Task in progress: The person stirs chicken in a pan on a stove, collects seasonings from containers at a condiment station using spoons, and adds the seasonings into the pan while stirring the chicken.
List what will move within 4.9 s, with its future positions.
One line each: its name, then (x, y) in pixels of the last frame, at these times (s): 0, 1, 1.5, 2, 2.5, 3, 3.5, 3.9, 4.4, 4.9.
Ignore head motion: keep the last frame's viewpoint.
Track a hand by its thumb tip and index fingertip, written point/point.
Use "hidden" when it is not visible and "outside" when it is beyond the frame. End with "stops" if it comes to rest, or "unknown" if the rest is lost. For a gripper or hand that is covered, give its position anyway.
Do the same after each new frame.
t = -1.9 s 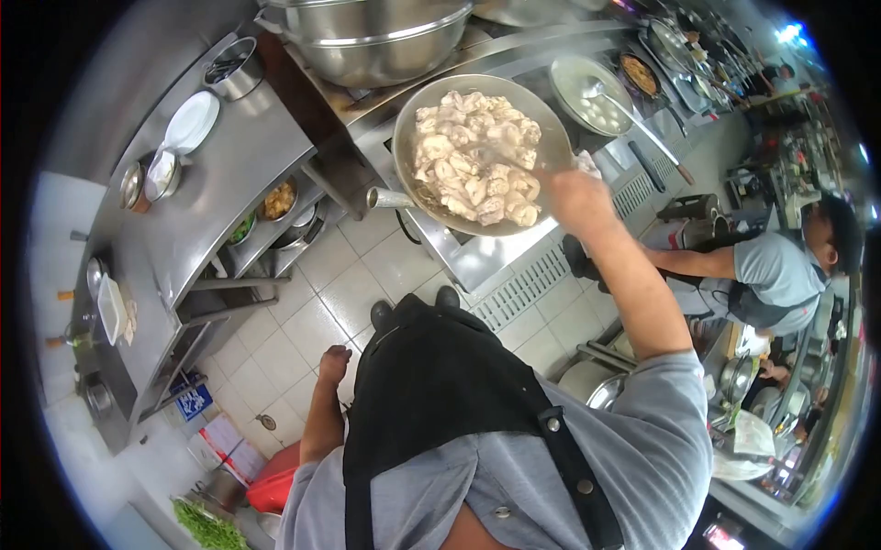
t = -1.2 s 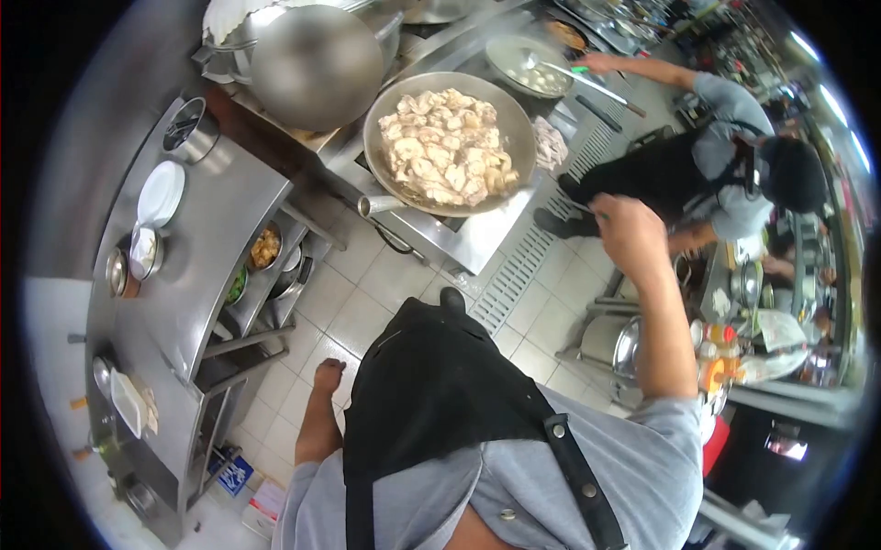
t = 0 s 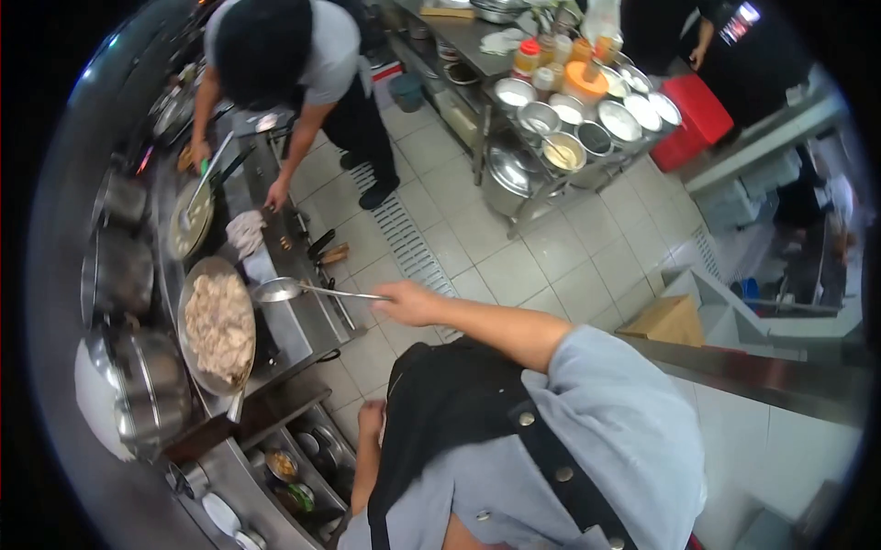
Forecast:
long slotted metal spoon: (324, 291) (611, 185) (605, 154) (611, 143) (609, 139) (592, 133) (588, 133) (591, 134) (589, 127) (585, 127)
small metal spoon: (549, 143) (568, 97) (548, 39) (556, 59) (547, 82) (567, 40) (555, 64) (553, 73) (545, 82) (554, 35)
left hand: (380, 401)/(378, 402) (562, 136)/(563, 133) (535, 80)/(533, 82) (531, 94)/(522, 96) (508, 105)/(511, 111) (520, 69)/(522, 76) (509, 89)/(509, 97) (523, 103)/(516, 106) (514, 109)/(517, 115) (518, 70)/(521, 77)
right hand: (372, 305)/(374, 300) (606, 221)/(602, 222) (601, 184)/(597, 186) (618, 176)/(613, 177) (620, 172)/(614, 173) (604, 160)/(598, 160) (599, 159)/(593, 159) (603, 163)/(597, 162) (601, 157)/(595, 155) (593, 152)/(587, 151)

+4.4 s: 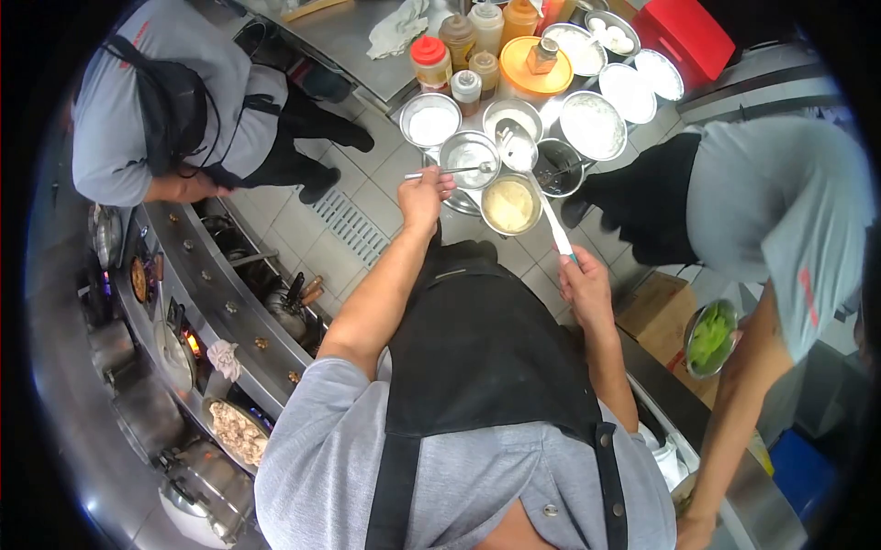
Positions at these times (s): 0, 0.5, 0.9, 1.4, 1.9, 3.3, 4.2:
long slotted metal spoon: (541, 197) (535, 201) (547, 221) (541, 273) (535, 265) (568, 250) (455, 245)
small metal spoon: (450, 170) (429, 143) (456, 159) (490, 191) (487, 159) (500, 178) (410, 305)
left hand: (429, 168)/(437, 170) (407, 139)/(418, 140) (436, 146)/(443, 152) (483, 173)/(484, 183) (476, 142)/(481, 151) (474, 164)/(480, 168) (411, 310)/(401, 301)
right hand: (558, 258)/(550, 248) (545, 256)/(537, 249) (532, 282)/(528, 271) (509, 325)/(508, 314) (510, 317)/(510, 308) (567, 308)/(562, 302) (496, 295)/(491, 285)

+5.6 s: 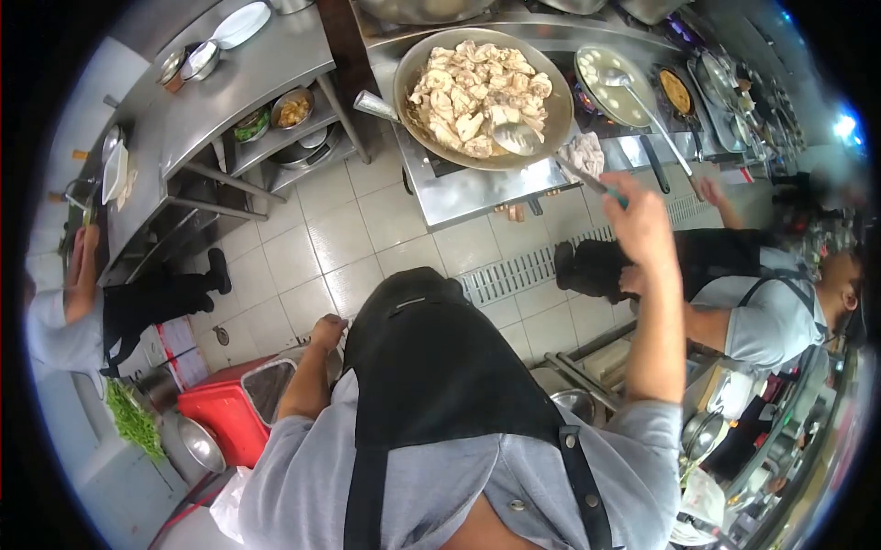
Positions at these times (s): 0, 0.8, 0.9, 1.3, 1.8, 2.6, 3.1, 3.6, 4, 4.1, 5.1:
long slotted metal spoon: (562, 161) (490, 119) (507, 112) (520, 86) (502, 84) (489, 112) (525, 61) (524, 70) (528, 55) (532, 47) (567, 102)
small metal spoon: (346, 327) hidden hidden hidden hidden hidden hidden hidden (311, 262) (311, 263) hidden
batch of chicken pieces: (479, 96) (474, 92) (475, 93) (467, 82) (476, 88) (480, 94) (477, 91) (476, 95) (476, 99) (478, 102) (480, 109)
left hand: (343, 321)/(339, 325) (311, 251)/(311, 253) (308, 245)/(307, 247) (311, 225)/(311, 227) (299, 240)/(300, 244) (312, 252)/(310, 257) (311, 249)/(311, 253) (311, 241)/(310, 246) (309, 249)/(309, 254) (310, 250)/(310, 255) (307, 256)/(308, 262)
right hand: (608, 197)/(605, 176) (505, 134)/(505, 140) (536, 129)/(542, 137) (558, 101)/(560, 106) (531, 103)/(536, 110) (494, 123)/(498, 133) (556, 68)/(558, 73) (558, 85)/(549, 80) (552, 67)/(546, 69) (562, 58)/(552, 58) (598, 104)/(598, 105)

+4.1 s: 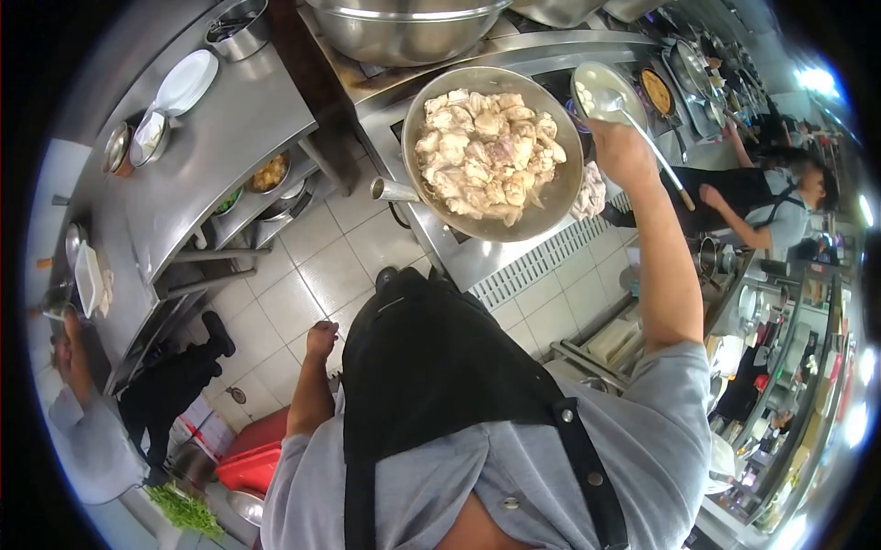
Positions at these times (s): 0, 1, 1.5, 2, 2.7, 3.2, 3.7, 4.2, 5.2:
long slotted metal spoon: (562, 115) (587, 163) (546, 190) (563, 165) (542, 167) (547, 175) (504, 143) (549, 95) (457, 157)
batch of chicken pieces: (487, 154) (487, 155) (486, 155) (488, 157) (482, 152) (488, 155) (491, 155) (498, 157) (458, 138)
left hand: (333, 323)/(332, 325) (333, 331)/(333, 334) (338, 330)/(337, 332) (339, 318)/(337, 319) (337, 330)/(335, 333) (341, 312)/(339, 315) (349, 323)/(346, 325) (354, 324)/(350, 326) (279, 271)/(278, 274)
right hand: (596, 134)/(581, 128) (619, 168)/(617, 165) (568, 205)/(565, 209) (599, 202)/(596, 191) (569, 184)/(566, 181) (590, 199)/(576, 187) (546, 176)/(529, 165) (583, 119)/(577, 109) (493, 189)/(485, 171)

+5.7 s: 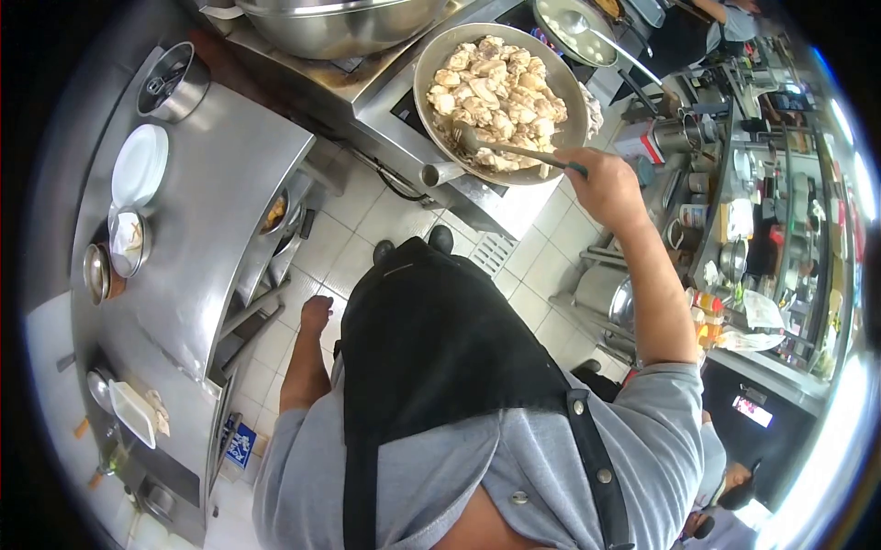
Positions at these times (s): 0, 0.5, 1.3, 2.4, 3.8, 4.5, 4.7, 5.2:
long slotted metal spoon: (512, 150) (530, 184) (558, 139) (569, 51) (564, 123) (542, 101) (518, 83) (516, 38)
left hand: (328, 299)/(326, 301) (335, 294)/(333, 297) (341, 305)/(341, 309) (360, 313)/(359, 317) (339, 290)/(338, 293) (334, 304)/(334, 306) (332, 311)/(332, 314) (332, 301)/(331, 303)
right hand: (571, 176)/(564, 157) (558, 215)/(553, 200) (584, 149)/(580, 152) (612, 68)/(609, 67) (609, 152)/(598, 135) (602, 116)/(585, 110) (546, 100)/(531, 91) (558, 73)/(540, 59)

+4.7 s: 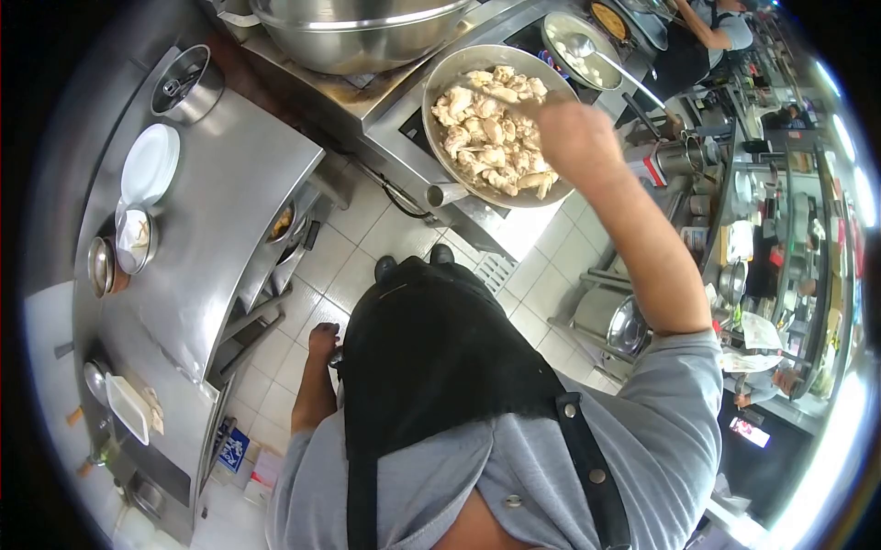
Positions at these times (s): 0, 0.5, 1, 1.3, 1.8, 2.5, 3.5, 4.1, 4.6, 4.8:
long slotted metal spoon: (523, 109) (523, 63) (613, 118) (588, 147) (622, 134) (616, 145) (600, 110) (561, 98) (539, 77) (556, 81)
small metal spoon: hidden hidden (347, 317) (354, 308) (357, 308) (365, 305) (389, 305) (397, 325) hidden hidden
batch of chicken pieces: (493, 131) (502, 131) (519, 130) (518, 129) (525, 130) (522, 127) (528, 127) (525, 137) stops
left hand: (333, 324)/(332, 326) (333, 313)/(332, 315) (343, 306)/(342, 307) (350, 297)/(349, 300) (353, 297)/(352, 299) (361, 293)/(359, 296) (385, 294)/(381, 294) (392, 322)/(392, 320) (392, 318)/(393, 320) (382, 326)/(383, 325)
right hand: (549, 127)/(534, 117) (562, 99)/(545, 85) (645, 152)/(633, 134) (604, 184)/(596, 170) (645, 165)/(637, 150) (637, 179)/(633, 163) (625, 136)/(613, 119) (600, 130)/(583, 115) (582, 111)/(562, 93) (603, 110)/(583, 91)

